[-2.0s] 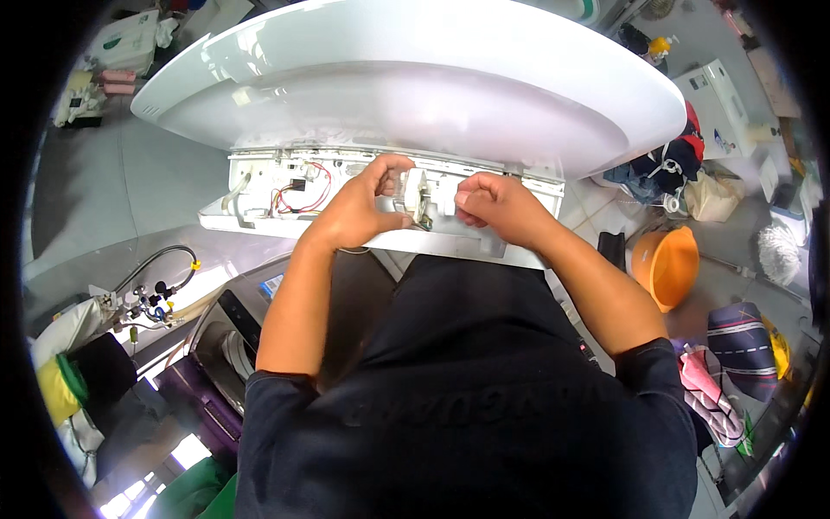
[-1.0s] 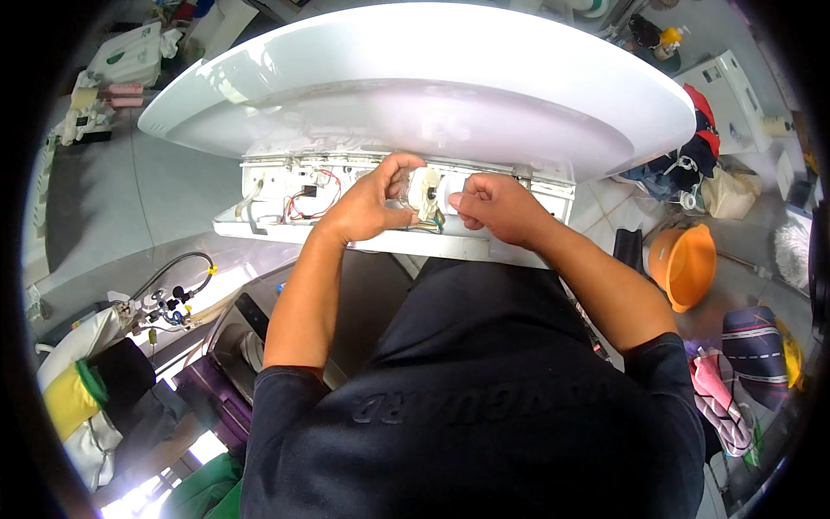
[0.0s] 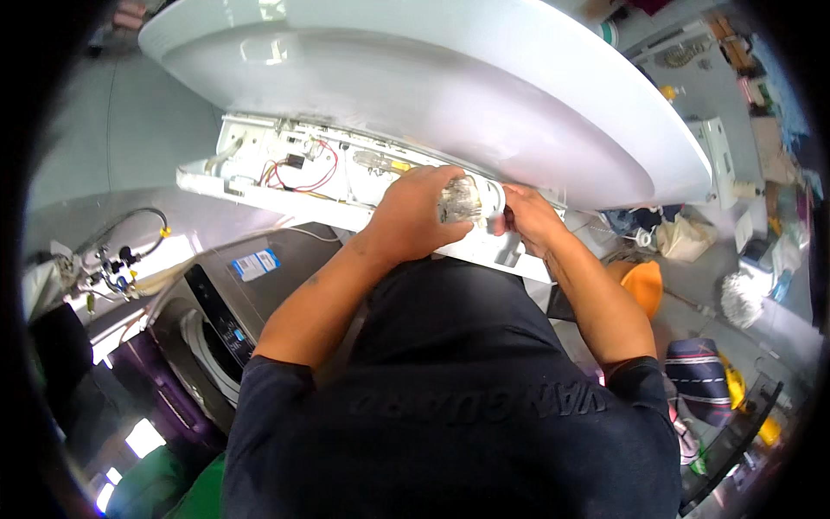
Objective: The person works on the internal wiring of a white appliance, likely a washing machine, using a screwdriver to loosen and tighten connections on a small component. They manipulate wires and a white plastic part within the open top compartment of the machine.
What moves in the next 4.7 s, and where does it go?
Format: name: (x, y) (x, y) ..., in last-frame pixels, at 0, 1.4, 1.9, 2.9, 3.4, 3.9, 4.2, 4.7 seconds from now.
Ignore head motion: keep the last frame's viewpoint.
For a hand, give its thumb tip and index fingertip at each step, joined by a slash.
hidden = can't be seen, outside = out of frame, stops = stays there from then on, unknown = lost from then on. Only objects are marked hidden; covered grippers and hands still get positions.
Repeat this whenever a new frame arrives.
white and clear plastic timer switch: (468, 200) (486, 198) (482, 195) (485, 196) (495, 194) (495, 196) (492, 202) (480, 192)
left hand: (463, 222)/(458, 172) (479, 219)/(465, 174) (481, 215)/(458, 175) (484, 220)/(462, 176) (493, 219)/(469, 176) (491, 222)/(469, 176) (488, 227)/(468, 180) (481, 214)/(455, 170)
right hand: (494, 184)/(483, 198) (509, 177)/(491, 199) (513, 177)/(488, 191) (511, 171)/(490, 189) (518, 169)/(497, 185) (520, 172)/(499, 187) (520, 175)/(498, 192) (509, 179)/(495, 193)

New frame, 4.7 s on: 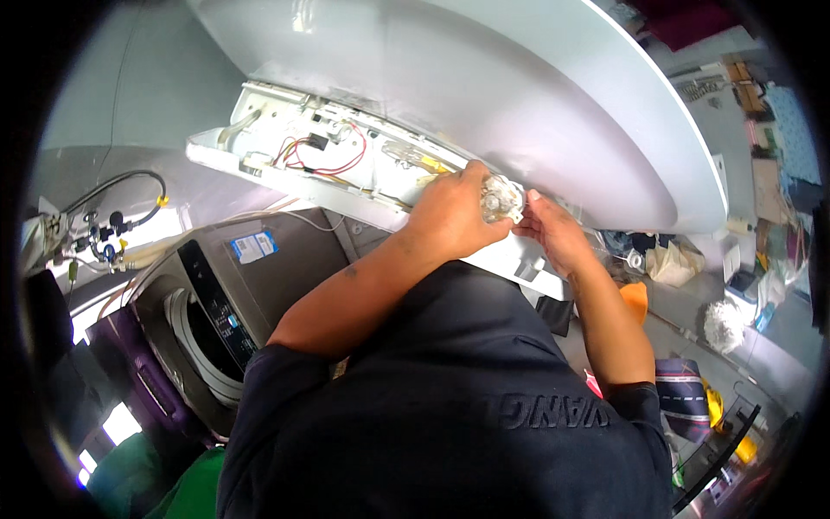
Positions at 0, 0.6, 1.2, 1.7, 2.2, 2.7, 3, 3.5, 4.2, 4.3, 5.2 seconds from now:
white and clear plastic timer switch: (502, 200) (500, 205) (496, 203) (495, 202) (489, 195) (476, 187) (469, 185) (468, 186) stops
left hand: (505, 222)/(483, 175) (487, 225)/(501, 173) (486, 221)/(494, 172) (486, 222)/(495, 173) (480, 218)/(482, 171) (467, 214)/(476, 166) (458, 208)/(472, 162) (445, 208)/(476, 170) (440, 206)/(474, 170) (441, 206)/(475, 171) (453, 198)/(476, 172)
right hand: (530, 191)/(513, 202) (524, 187)/(501, 204) (521, 177)/(495, 205) (521, 176)/(494, 205) (525, 178)/(497, 201) (500, 202)/(492, 195) (497, 206)/(491, 194) (499, 205)/(498, 193) (489, 209)/(494, 196) stops

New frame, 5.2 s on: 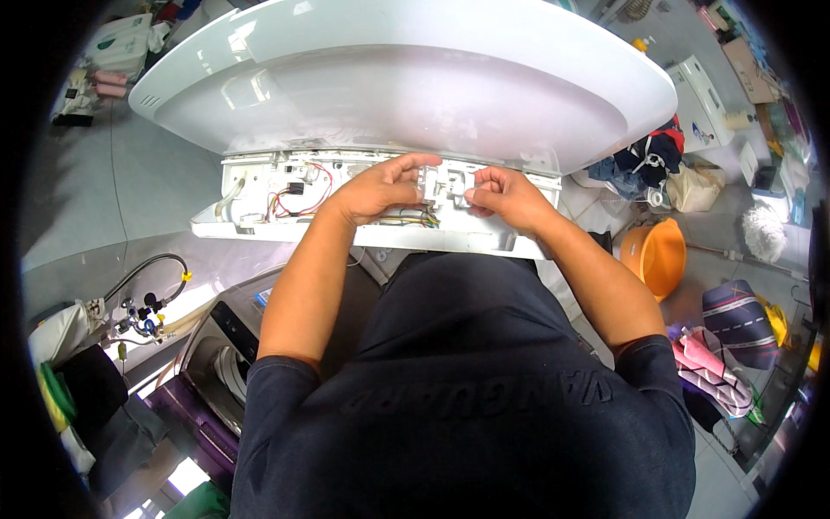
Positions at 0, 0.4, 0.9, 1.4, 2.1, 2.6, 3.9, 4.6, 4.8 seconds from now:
left hand: (422, 196)/(440, 164) (421, 201)/(440, 163) (419, 204)/(439, 160) (416, 209)/(438, 162) (419, 210)/(437, 165) stops
right hand: (462, 194)/(467, 184) (464, 193)/(468, 187) (466, 196)/(467, 184) (467, 201)/(469, 196) (467, 205)/(473, 197) (468, 206)/(478, 198) (470, 209)/(485, 201) stops

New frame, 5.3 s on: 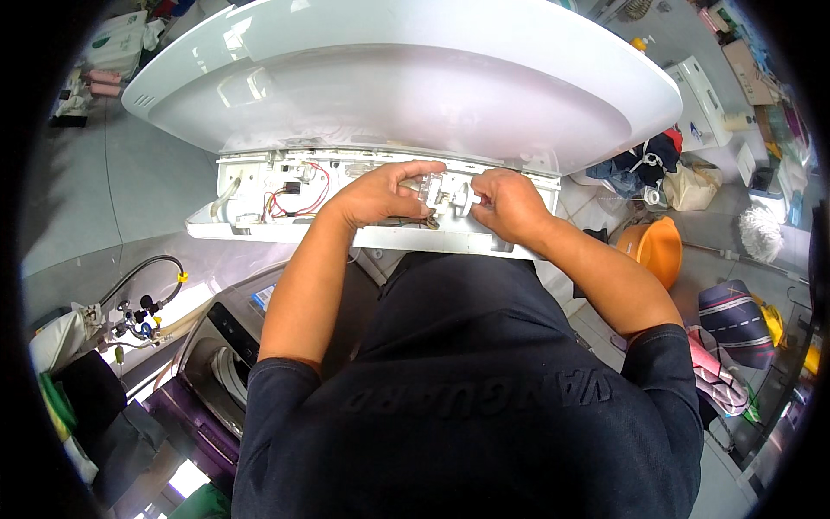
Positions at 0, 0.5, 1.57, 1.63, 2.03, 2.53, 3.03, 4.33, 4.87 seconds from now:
white and clear plastic timer switch: (445, 193) (444, 193) (440, 181) (440, 181) (445, 183) (447, 179) (471, 190) (456, 185) (465, 185)
screwdriver with clear and yellow handle: (359, 170) (359, 170) (359, 170) (359, 170) (359, 170) (359, 170) (388, 171) (373, 176) (340, 180)
left hand: (423, 215)/(441, 172) (426, 213)/(441, 172) (434, 207)/(437, 158) (434, 208)/(440, 155) (440, 210)/(444, 157) (452, 198)/(435, 157) (405, 171)/(405, 146) (347, 185)/(344, 169) (313, 202)/(308, 171)
right hand: (476, 207)/(487, 202) (478, 205)/(487, 200) (475, 174)/(470, 189) (475, 174)/(470, 189) (482, 175)/(471, 184) (476, 217)/(467, 165) (462, 219)/(464, 178) (446, 210)/(465, 175) (451, 211)/(468, 176)

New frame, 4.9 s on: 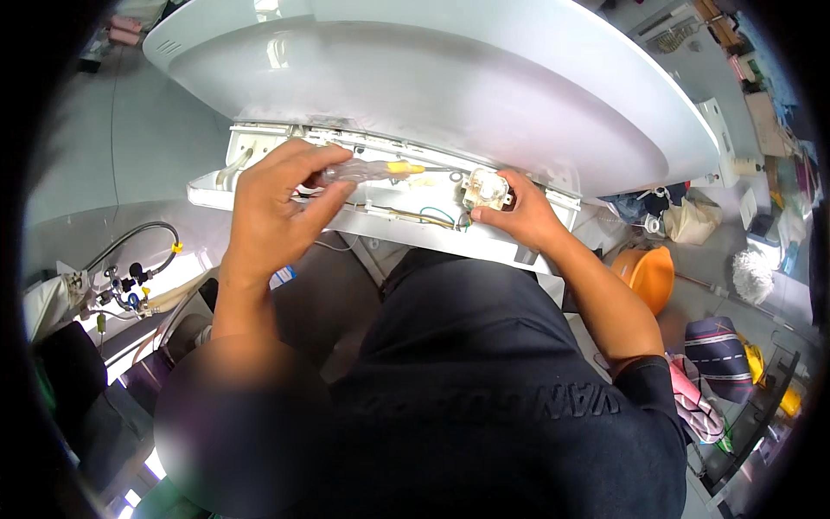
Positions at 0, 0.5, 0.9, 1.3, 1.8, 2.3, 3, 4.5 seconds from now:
screwdriver with clear and yellow handle: (383, 169) (407, 183) (413, 186) (427, 182) (422, 191) (426, 199) hidden (454, 186)
left hand: (345, 188)/(345, 154) (374, 197)/(379, 164) (378, 199)/(382, 165) (399, 190)/(402, 161) (394, 204)/(398, 177) (397, 216)/(410, 189) (416, 209)/(460, 181) (446, 194)/(451, 146)

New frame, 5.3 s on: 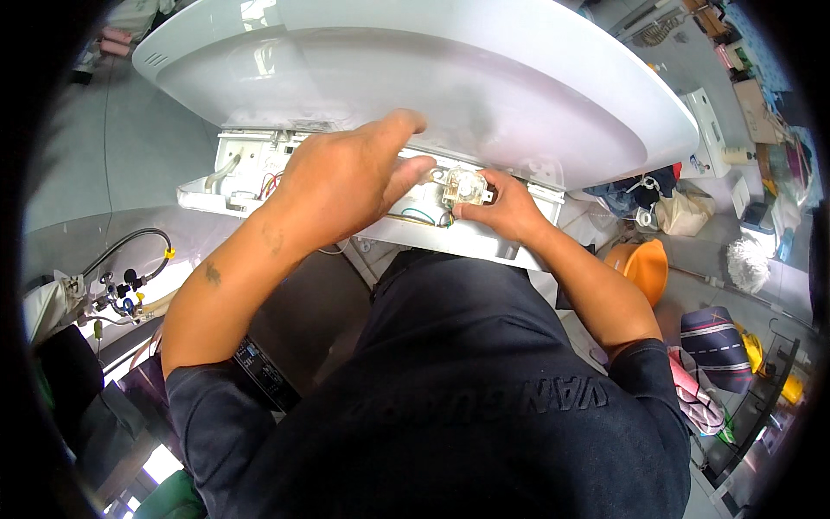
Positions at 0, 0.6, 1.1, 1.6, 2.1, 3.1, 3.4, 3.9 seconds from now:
screwdriver with clear and yellow handle: (425, 175) (429, 175) (415, 164) (413, 173) (419, 164) (436, 160) (462, 170) hidden
left hand: (406, 169)/(413, 128) (405, 179)/(420, 140) (409, 169)/(411, 132) (405, 178)/(400, 155) (408, 176)/(411, 134) (411, 156)/(421, 143) (442, 170)/(450, 159) (446, 171)/(454, 160)

